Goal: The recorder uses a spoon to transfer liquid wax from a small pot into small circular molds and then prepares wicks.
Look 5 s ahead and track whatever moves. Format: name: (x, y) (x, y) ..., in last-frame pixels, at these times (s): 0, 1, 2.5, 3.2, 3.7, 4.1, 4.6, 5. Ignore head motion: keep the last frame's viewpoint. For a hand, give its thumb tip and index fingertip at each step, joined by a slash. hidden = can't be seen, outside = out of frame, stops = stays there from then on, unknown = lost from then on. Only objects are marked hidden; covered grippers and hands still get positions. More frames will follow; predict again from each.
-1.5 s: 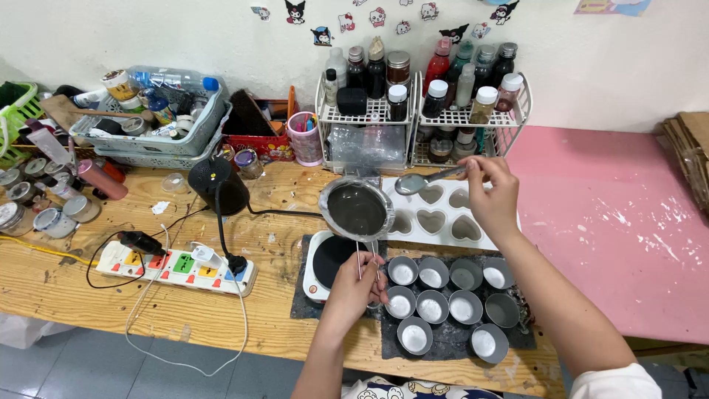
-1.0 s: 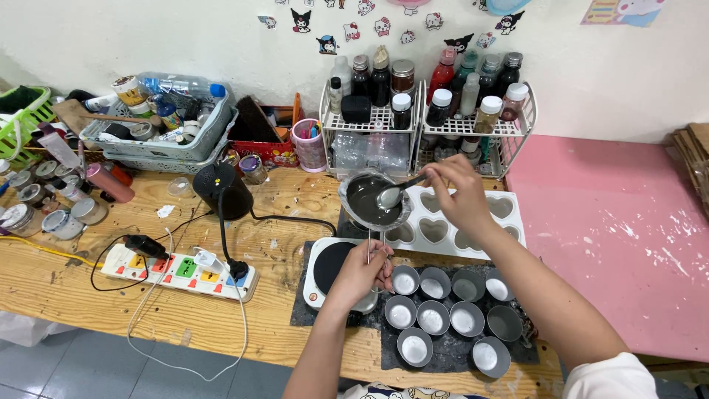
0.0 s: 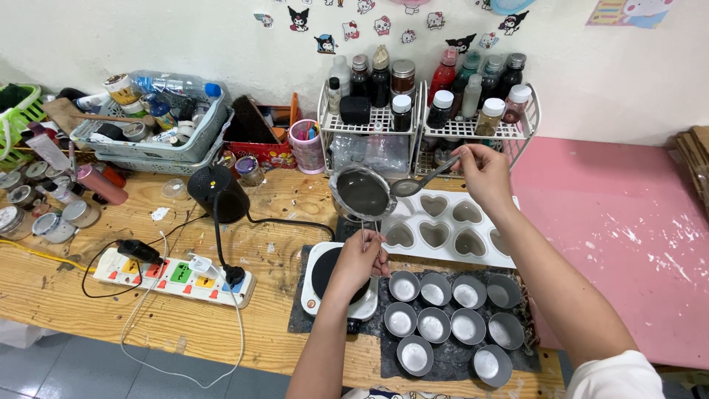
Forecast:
small metal melting pot with wire handle: (362, 193) (381, 197) (341, 193) (368, 208) (428, 270) (457, 295) (464, 297) (450, 288)
metal spoon: (428, 177) (421, 176) (430, 183) (440, 185) (495, 257) (507, 304) (488, 310) (487, 302)
left hand: (379, 239)/(385, 242) (401, 245)/(407, 248) (368, 235)/(373, 238) (388, 266)/(394, 269) (425, 334)/(430, 340) (443, 364)/(448, 368) (446, 370)/(452, 371) (438, 359)/(443, 363)
right hand: (462, 149)/(452, 155) (445, 162)/(439, 161) (457, 156)/(452, 160) (474, 175)/(467, 173) (553, 258)/(540, 251) (549, 320)/(542, 311) (538, 305)/(527, 301) (542, 300)/(531, 295)

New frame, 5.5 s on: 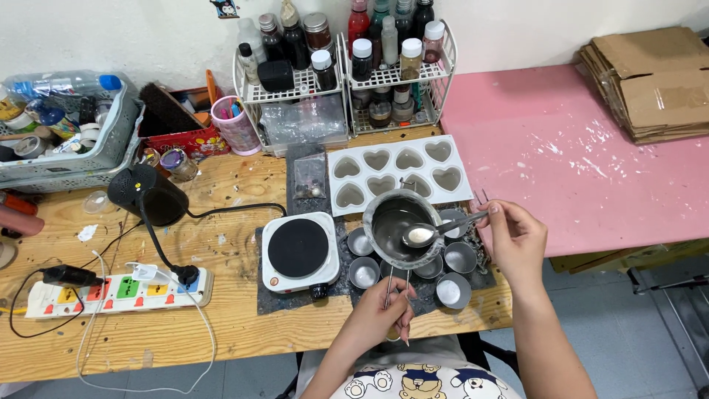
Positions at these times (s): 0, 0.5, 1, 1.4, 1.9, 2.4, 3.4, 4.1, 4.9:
small metal melting pot with wire handle: (403, 229) (362, 216) (376, 218) (393, 225) (330, 239) (298, 244) (292, 243) stops
metal spoon: (445, 227) (461, 219) (462, 215) (440, 216) (350, 250) (310, 246) (306, 243) (293, 241) (291, 219)
left hand: (407, 294)/(412, 297) (381, 276)/(386, 278) (391, 281)/(396, 282) (400, 289)/(405, 292) (342, 307)/(351, 309) (317, 303)/(325, 305) (308, 300)/(318, 303) (292, 296)/(308, 305) (276, 291)/(293, 304)
right hand: (492, 205)/(482, 205) (501, 206)/(494, 205) (501, 216)/(496, 213) (486, 218)/(477, 214) (368, 257)/(363, 247) (326, 248)/(321, 242) (334, 247)/(318, 237) (313, 245)/(300, 239) (327, 235)/(295, 226)

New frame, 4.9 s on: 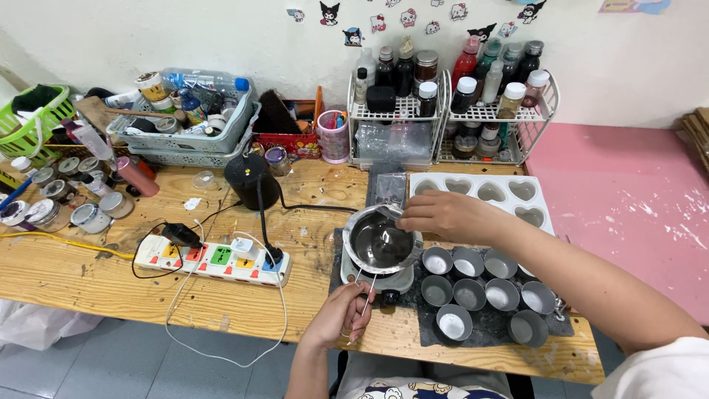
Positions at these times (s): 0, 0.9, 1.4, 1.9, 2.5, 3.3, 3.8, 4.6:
metal spoon: (395, 217) (405, 220) (372, 230) (384, 226) (378, 227) (398, 217) (372, 215) (379, 213)
left hand: (357, 282)/(370, 298) (367, 284)/(382, 300) (377, 283)/(394, 299) (375, 284)/(394, 300) (376, 282)/(396, 298) (369, 285)/(391, 290) stops
right hand: (424, 238)/(399, 224) (415, 223)/(416, 216) (373, 222)/(374, 217) (385, 216)/(387, 207) (385, 219)/(388, 212) (418, 213)/(414, 209) (391, 237)/(382, 224) (403, 236)/(393, 224)

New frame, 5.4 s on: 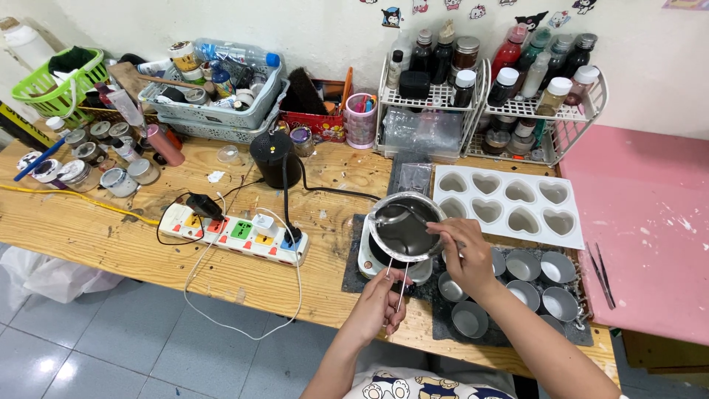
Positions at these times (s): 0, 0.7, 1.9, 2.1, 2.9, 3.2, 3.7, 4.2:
metal spoon: (412, 214) (398, 209) (431, 215) (424, 220) (424, 225) (424, 227) (439, 230) (436, 233)
left hand: (387, 274)/(408, 284) (388, 273)/(408, 284) (378, 280)/(383, 269) (357, 269)/(367, 255) (341, 245)/(361, 235) (341, 255)/(361, 243) (366, 280)/(374, 285) (384, 275)/(414, 295)
right hand: (441, 232)/(431, 226) (422, 232)/(413, 220) (442, 220)/(445, 213) (428, 214)/(429, 207) (413, 244)/(399, 243) (436, 230)/(430, 223) (461, 213)/(451, 215) (454, 237)/(446, 229)

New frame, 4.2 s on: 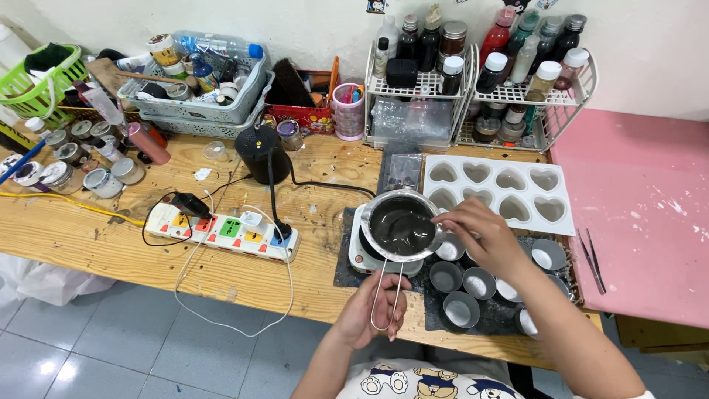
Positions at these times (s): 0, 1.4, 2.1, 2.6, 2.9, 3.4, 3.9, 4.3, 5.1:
metal spoon: (427, 224) (446, 204) (448, 214) (430, 207) (425, 214) (443, 222) (428, 215) (424, 227) (438, 228)
left hand: (376, 268)/(407, 287) (408, 265)/(431, 275) (410, 263)/(432, 274) (410, 264)/(432, 274) (411, 264)/(434, 273) (413, 262)/(437, 269) (415, 260)/(441, 265) (412, 266)/(436, 275) (388, 274)/(410, 289)
right hand: (445, 228)/(437, 220) (488, 213)/(479, 210) (480, 237)/(474, 230) (462, 241)/(448, 220) (455, 236)/(443, 223) (467, 252)/(459, 238) (458, 243)/(439, 224) (431, 228)/(431, 222) (465, 251)/(457, 240)

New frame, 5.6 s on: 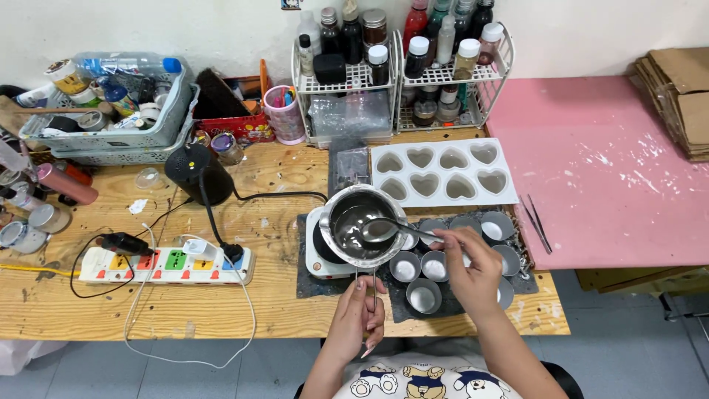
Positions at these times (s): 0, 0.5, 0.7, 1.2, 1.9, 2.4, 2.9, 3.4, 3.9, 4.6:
small metal melting pot with wire handle: (363, 226) (395, 222) (404, 221) (421, 221) (431, 212) (445, 208) (459, 209) (449, 209) (427, 207) (434, 215)
metal spoon: (407, 229) (429, 220) (440, 228) (462, 223) (516, 215) (539, 211) (495, 208) (522, 212) (536, 213) (476, 211)
left hand: (357, 279)/(383, 292) (389, 276)/(411, 291) (397, 275)/(418, 293) (414, 272)/(432, 291) (423, 263)/(439, 280) (436, 256)/(451, 273) (448, 256)/(462, 276) (439, 256)/(454, 276) (418, 257)/(437, 273) (424, 264)/(440, 283)
right hand: (445, 236)/(439, 231) (452, 223)/(449, 221) (469, 212)/(460, 213) (500, 206)/(490, 209) (573, 200)/(558, 203) (570, 215)/(565, 213) (525, 212)/(520, 210) (575, 200)/(560, 204) (557, 217)/(554, 214) (502, 213)/(497, 212)

